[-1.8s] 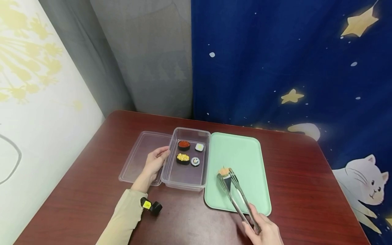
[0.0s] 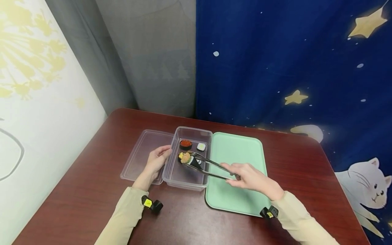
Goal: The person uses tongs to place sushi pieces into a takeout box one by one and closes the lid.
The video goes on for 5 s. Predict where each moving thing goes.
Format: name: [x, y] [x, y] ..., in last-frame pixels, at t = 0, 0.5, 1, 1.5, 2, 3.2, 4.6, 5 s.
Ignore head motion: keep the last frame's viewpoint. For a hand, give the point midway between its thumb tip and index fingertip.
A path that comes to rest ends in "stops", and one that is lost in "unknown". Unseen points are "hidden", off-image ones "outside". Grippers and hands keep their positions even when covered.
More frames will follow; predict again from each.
metal tongs: [213, 169] [207, 168] [206, 169] [205, 168] [217, 161] [276, 164] [289, 179] [287, 179]
cone-shaped sushi hand roll: [190, 161] [187, 168] [185, 173] stops
right hand: [219, 174] [216, 170] [209, 169] [208, 168] [218, 163] [275, 168] [286, 186] [285, 186]

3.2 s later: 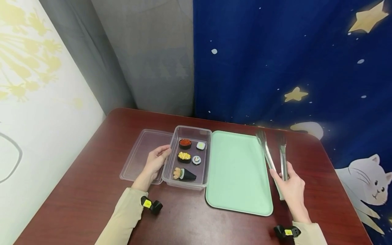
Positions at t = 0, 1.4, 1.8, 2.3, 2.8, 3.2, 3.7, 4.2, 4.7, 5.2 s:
metal tongs: [276, 162] [289, 177] stops
left hand: [167, 148] [167, 148] [167, 148] [167, 148] [167, 148] [163, 148] [132, 146] [121, 153] [125, 158] [120, 159]
right hand: [275, 167] [286, 185] [285, 184] [289, 177] [274, 165] [244, 148] [187, 143] [149, 151] [147, 156] [147, 159]

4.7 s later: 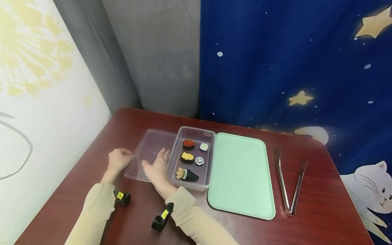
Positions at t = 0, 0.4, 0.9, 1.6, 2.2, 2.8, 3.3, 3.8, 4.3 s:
clear plastic lid: [151, 155] [148, 156] [146, 156] [131, 148] [136, 135] [137, 123] [139, 123] [151, 133] [172, 132]
left hand: [129, 156] [124, 158] [121, 159] [104, 152] [109, 142] [110, 132] [114, 130] [125, 128] [147, 127]
right hand: [151, 155] [151, 158] [151, 158] [148, 149] [155, 137] [160, 127] [166, 124] [174, 123] [194, 126]

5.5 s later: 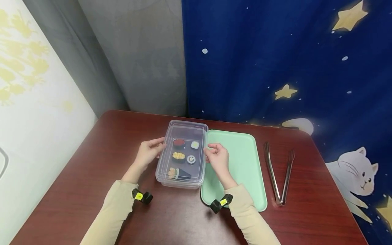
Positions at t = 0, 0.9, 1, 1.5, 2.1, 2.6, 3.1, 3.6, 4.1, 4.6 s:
left hand: [161, 142] [162, 145] [161, 145] [161, 145] [162, 146] [162, 146] [158, 133] [167, 129] [162, 143] [155, 177]
right hand: [202, 148] [201, 150] [201, 150] [201, 148] [201, 146] [202, 148] [204, 138] [201, 131] [201, 138] [197, 182]

